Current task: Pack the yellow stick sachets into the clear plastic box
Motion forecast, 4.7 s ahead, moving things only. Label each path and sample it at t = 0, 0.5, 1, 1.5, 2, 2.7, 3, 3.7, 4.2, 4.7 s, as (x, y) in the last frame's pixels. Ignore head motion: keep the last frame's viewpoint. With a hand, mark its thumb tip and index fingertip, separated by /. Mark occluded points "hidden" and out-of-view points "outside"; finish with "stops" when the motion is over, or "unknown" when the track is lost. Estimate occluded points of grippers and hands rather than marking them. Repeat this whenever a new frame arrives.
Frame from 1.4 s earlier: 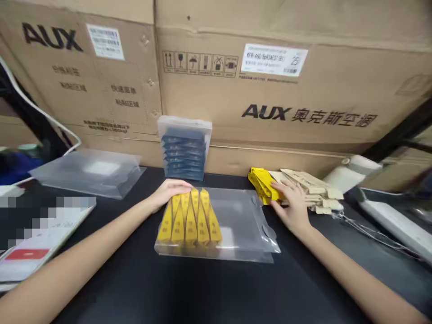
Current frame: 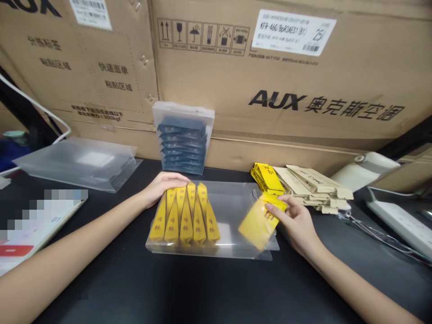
clear plastic box with yellow sachets: (211, 220) (209, 220) (212, 232) (223, 239) (225, 242) (222, 246) (221, 247) (224, 246) (223, 238) (221, 232)
yellow stick sachet: (262, 221) (241, 225) (234, 236) (226, 232) (225, 233) (218, 232) (217, 232) (221, 231) (223, 226) (223, 222)
left hand: (188, 183)/(191, 183) (188, 184)/(190, 183) (192, 188)/(195, 188) (197, 193)/(200, 193) (199, 194)/(202, 195) (197, 194)/(202, 195) (198, 194)/(202, 194) (198, 194)/(202, 194) (196, 191)/(200, 190) (195, 189)/(198, 188)
right hand: (265, 206)/(276, 202) (263, 227)/(249, 205) (268, 241)/(240, 210) (261, 246)/(232, 223) (255, 243)/(233, 227) (242, 256)/(222, 234) (240, 265)/(221, 233) (239, 248)/(223, 232) (249, 228)/(234, 220) (276, 200)/(272, 202)

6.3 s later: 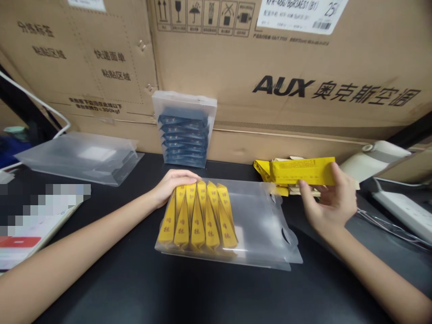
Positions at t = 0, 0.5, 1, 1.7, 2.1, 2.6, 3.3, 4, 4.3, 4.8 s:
clear plastic box with yellow sachets: (224, 223) (222, 218) (214, 204) (215, 205) (216, 210) (216, 215) (218, 218) (226, 240) (230, 250) (230, 250)
yellow stick sachet: (227, 212) (225, 209) (217, 194) (218, 195) (219, 199) (220, 203) (221, 206) (227, 217) (229, 224) (227, 224)
yellow stick sachet: (303, 172) (307, 173) (285, 190) (264, 211) (263, 226) (257, 228) (249, 229) (239, 250) (235, 253) (234, 252)
left hand: (198, 181)/(201, 180) (196, 179)/(199, 178) (190, 173)/(191, 172) (189, 173)/(191, 172) (192, 176)/(194, 175) (193, 178)/(196, 178) (195, 179)/(197, 179) (202, 187)/(205, 188) (204, 191)/(208, 191) (204, 190)/(208, 192)
right hand: (299, 185)/(330, 164) (317, 175)/(328, 176) (292, 179)/(297, 175) (270, 197)/(270, 199) (269, 202)/(269, 213) (277, 222)/(268, 217) (264, 210)/(258, 212) (252, 223)/(247, 224) (251, 236)/(237, 218) (254, 244)/(233, 209)

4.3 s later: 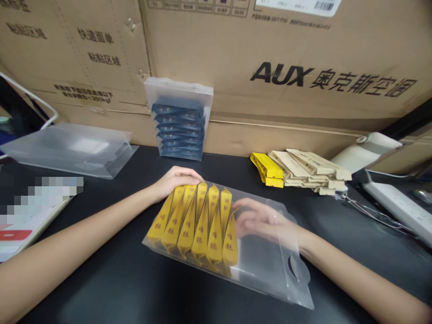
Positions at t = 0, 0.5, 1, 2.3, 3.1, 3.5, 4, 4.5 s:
clear plastic box with yellow sachets: (225, 239) (225, 239) (228, 229) (212, 207) (213, 209) (213, 209) (209, 220) (207, 221)
yellow stick sachet: (225, 214) (223, 214) (227, 208) (216, 193) (216, 192) (216, 193) (214, 199) (213, 199)
yellow stick sachet: (230, 241) (229, 241) (238, 232) (225, 205) (227, 207) (227, 208) (223, 217) (222, 218)
yellow stick sachet: (270, 166) (270, 166) (270, 166) (270, 166) (270, 166) (266, 168) (270, 169) (272, 185)
left hand: (200, 183)/(204, 183) (200, 182)/(204, 183) (199, 180)/(203, 180) (186, 169)/(186, 170) (183, 167)/(187, 165) (186, 171)/(187, 169) (184, 176)/(185, 175) (184, 176)/(185, 175)
right hand: (246, 225)/(232, 209) (249, 232)/(229, 200) (250, 206)/(241, 197) (253, 196)/(252, 197) (266, 184)/(266, 168) (272, 185)/(263, 176) (279, 179)/(276, 170) (287, 177)/(294, 168)

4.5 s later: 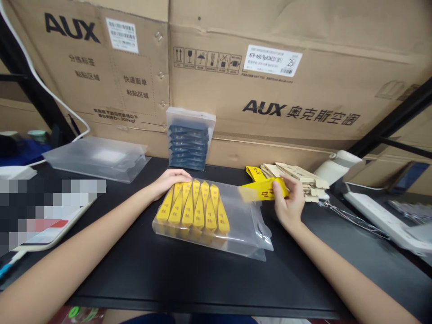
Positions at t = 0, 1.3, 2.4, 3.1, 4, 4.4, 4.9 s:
clear plastic box with yellow sachets: (211, 219) (207, 202) (208, 203) (215, 215) (217, 219) stops
yellow stick sachet: (215, 201) (212, 191) (212, 192) (219, 200) stops
yellow stick sachet: (223, 216) (220, 202) (220, 201) (228, 214) (230, 218) stops
yellow stick sachet: (263, 190) (274, 190) (245, 209) (240, 217) (241, 221) (241, 218) (236, 213)
left hand: (192, 180)/(192, 180) (186, 174)/(185, 174) (188, 175)/(187, 175) (195, 179)/(194, 181) stops
right hand: (274, 183)/(279, 176) (281, 178)/(282, 178) (258, 209)/(247, 195) (247, 205)/(235, 198) (241, 201)/(236, 203) (241, 211)/(231, 203) (241, 215)/(230, 203)

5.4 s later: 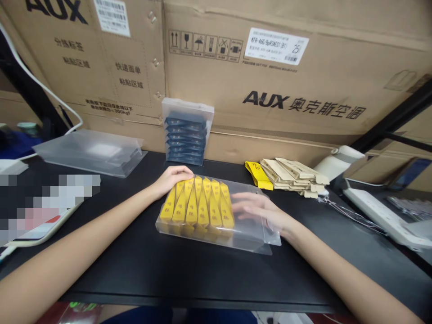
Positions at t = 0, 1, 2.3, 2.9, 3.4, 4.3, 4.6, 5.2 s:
yellow stick sachet: (228, 202) (227, 200) (228, 195) stops
right hand: (242, 208)/(232, 198) (243, 215)/(228, 201) (247, 199)/(240, 200) (261, 182)/(260, 177) (263, 181)/(259, 176) (262, 180)/(253, 175) (266, 177)/(254, 174) (260, 181)/(253, 174)

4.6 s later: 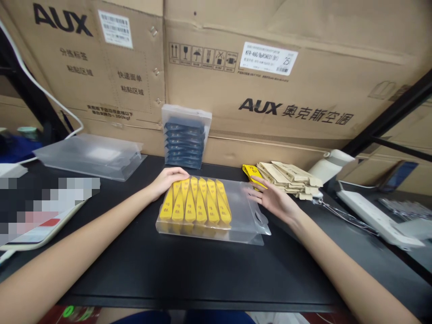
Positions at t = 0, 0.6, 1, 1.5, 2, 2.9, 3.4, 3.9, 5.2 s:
yellow stick sachet: (254, 175) (254, 175) (254, 175) (256, 177) (256, 178) (265, 172) (272, 176) (274, 192) (263, 199)
right hand: (261, 179)/(250, 177) (256, 183)/(249, 176) (255, 190)/(252, 184) (256, 190)/(252, 183) (257, 191)/(253, 184) (276, 177)/(281, 177) (288, 173)/(293, 175) (283, 176)/(286, 176) (271, 186)/(269, 186)

